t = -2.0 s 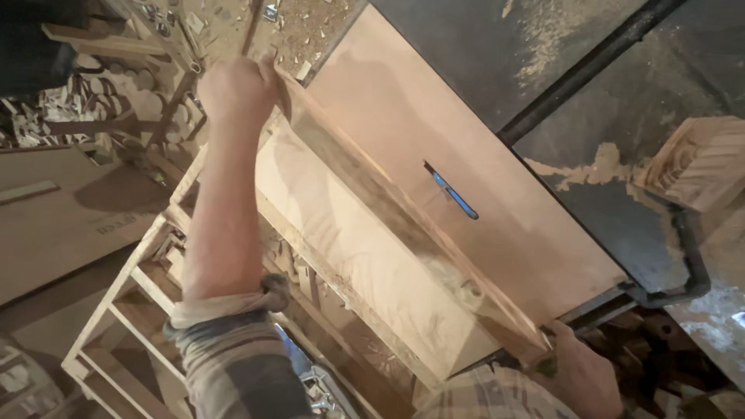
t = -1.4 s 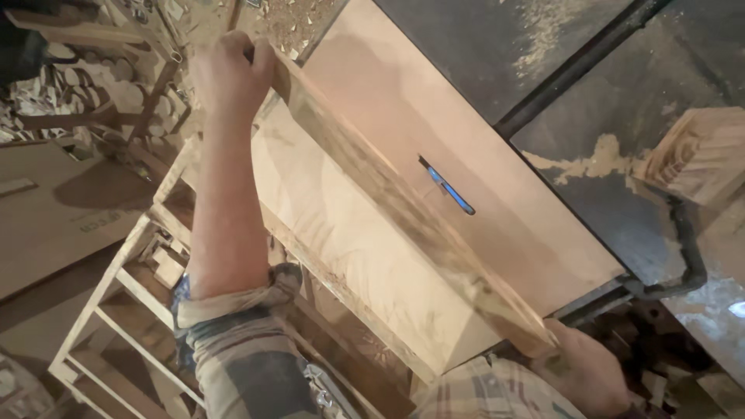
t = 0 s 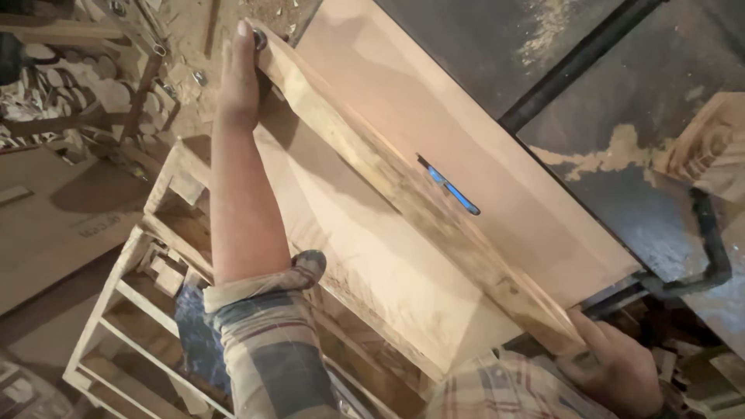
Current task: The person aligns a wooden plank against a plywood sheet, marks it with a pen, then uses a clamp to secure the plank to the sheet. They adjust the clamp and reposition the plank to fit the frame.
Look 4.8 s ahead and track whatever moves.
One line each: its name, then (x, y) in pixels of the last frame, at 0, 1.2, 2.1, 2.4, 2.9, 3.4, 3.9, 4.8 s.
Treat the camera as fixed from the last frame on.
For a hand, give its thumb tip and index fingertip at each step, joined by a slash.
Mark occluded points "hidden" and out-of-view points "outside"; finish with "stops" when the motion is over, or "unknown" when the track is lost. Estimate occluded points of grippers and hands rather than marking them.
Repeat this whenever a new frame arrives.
long wooden plank: (407, 198) (402, 202) (452, 226) (476, 240) (506, 238) (502, 226) (500, 220) (484, 222)
black bent metal clamp: (714, 256) (714, 256) (714, 256) (714, 256) (714, 256) outside (742, 226) (664, 277)
left hand: (241, 27)/(241, 24) (240, 29)/(272, 38) (482, 358)/(473, 333) (532, 404)/(529, 379) (631, 390)/(595, 353) (613, 354)/(612, 333) (621, 349)/(622, 330) (523, 396)/(508, 377)
right hand: (559, 354)/(567, 304) (553, 347)/(566, 309) (577, 365)/(595, 328) (629, 400)/(640, 369) outside outside outside (710, 361)/(685, 352)

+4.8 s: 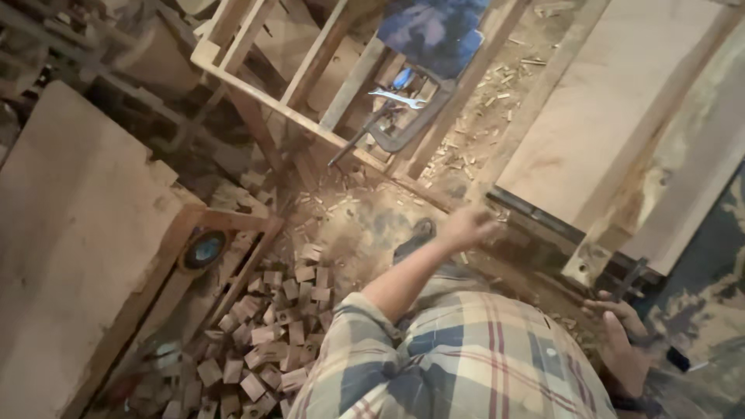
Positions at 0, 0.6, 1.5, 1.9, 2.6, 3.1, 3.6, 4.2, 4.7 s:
long wooden plank: (669, 134) (669, 134) (669, 134) (669, 134) (632, 156) (628, 154) (630, 153) (628, 162) (622, 161)
black bent metal clamp: (629, 285) (555, 287) (521, 284) (530, 298) (541, 283) (545, 272) hidden hidden hidden
left hand: (498, 225)/(493, 219) (383, 90)/(383, 79) (488, 196)/(508, 197) (532, 285)/(537, 281) (569, 279)/(582, 260) (560, 278)/(573, 261) (565, 278)/(579, 262) (564, 281)/(574, 260) (572, 274)/(580, 264)
right hand: (610, 313)/(600, 303) (535, 275)/(533, 266) (534, 293)/(533, 287) (525, 297)/(529, 289) (569, 272)/(570, 261) (577, 264)/(576, 254) (548, 250)/(539, 249) (573, 263)/(563, 246) (584, 262)/(564, 247)

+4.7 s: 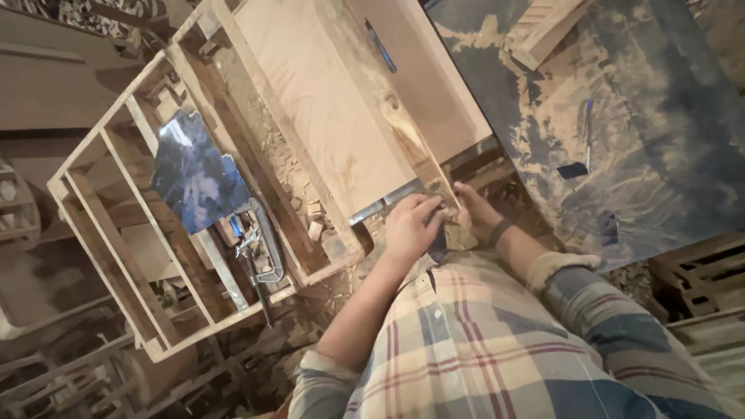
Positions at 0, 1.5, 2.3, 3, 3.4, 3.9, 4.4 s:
long wooden plank: (384, 95) (387, 80) (385, 82) stops
left hand: (443, 213)/(439, 200) (453, 209)/(452, 192) (456, 211)/(447, 208) (445, 217)/(450, 209) (453, 220)/(442, 205) (447, 215)/(445, 207) (460, 208)/(443, 207)
right hand: (452, 181)/(432, 186) (452, 161)/(443, 169) (450, 164)/(433, 175) (446, 166)/(435, 178) (451, 166)/(438, 175) stops

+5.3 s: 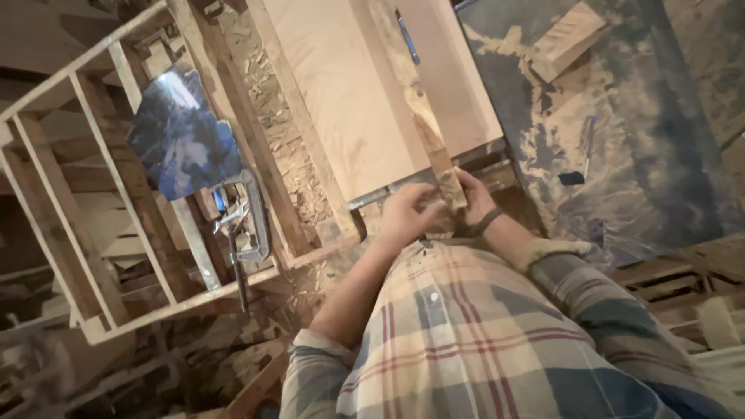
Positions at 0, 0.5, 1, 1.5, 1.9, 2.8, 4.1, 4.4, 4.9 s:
long wooden plank: (407, 79) (428, 111) (453, 128) (465, 125) (463, 120) (458, 110) (408, 111) stops
left hand: (438, 206)/(431, 193) (402, 256)/(399, 253) (424, 300)/(422, 296) (419, 224)/(420, 218) (427, 210)/(427, 206) (432, 200)/(432, 200) (448, 210)/(442, 198) (445, 213)/(441, 201) (448, 213)/(441, 207)
right hand: (453, 166)/(439, 173) (452, 202)/(449, 188) (490, 188)/(476, 180) (498, 190)/(484, 173) (498, 187)/(483, 175) (501, 189)/(485, 162) (451, 175)/(437, 178) (450, 179)/(438, 182) (449, 181)/(438, 183)

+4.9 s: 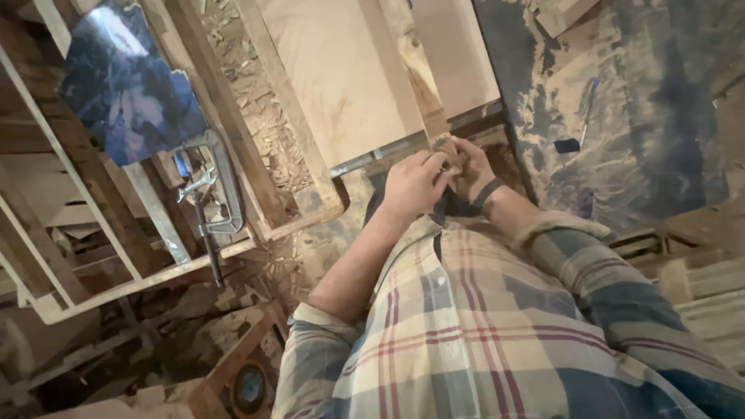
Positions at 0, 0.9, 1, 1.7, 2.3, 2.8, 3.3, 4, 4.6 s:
long wooden plank: (407, 35) (400, 27) (399, 24) (399, 22) (400, 20) (399, 21) (393, 25) stops
left hand: (453, 172)/(444, 164) (449, 172)/(446, 154) (449, 169)/(449, 153) (452, 165)/(439, 160) (446, 171)/(454, 162) (447, 167)/(441, 141) (439, 169)/(442, 154) (440, 166)/(435, 162) (432, 167)/(431, 159)
right hand: (452, 133)/(438, 136) (450, 131)/(436, 134) (448, 135)/(438, 133) (447, 135)/(435, 133) (445, 133)/(432, 129) (447, 133)/(433, 130) (444, 132)/(428, 133) (439, 135)/(425, 136) (438, 127)/(424, 135)

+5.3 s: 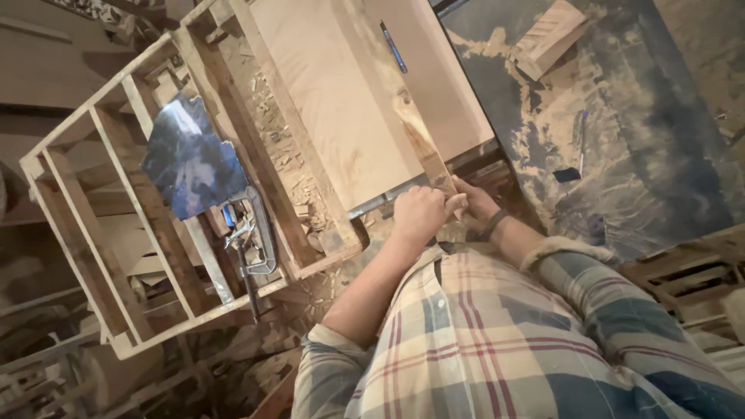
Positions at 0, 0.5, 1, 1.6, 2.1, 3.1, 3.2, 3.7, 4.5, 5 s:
left hand: (465, 201)/(436, 209) (447, 212)/(450, 189) (448, 207)/(446, 196) (456, 206)/(443, 192) (457, 189)/(443, 205) (442, 205)/(438, 191) (444, 204)/(438, 191) (448, 205)/(449, 188) (446, 205)/(450, 189) (452, 204)/(447, 191)

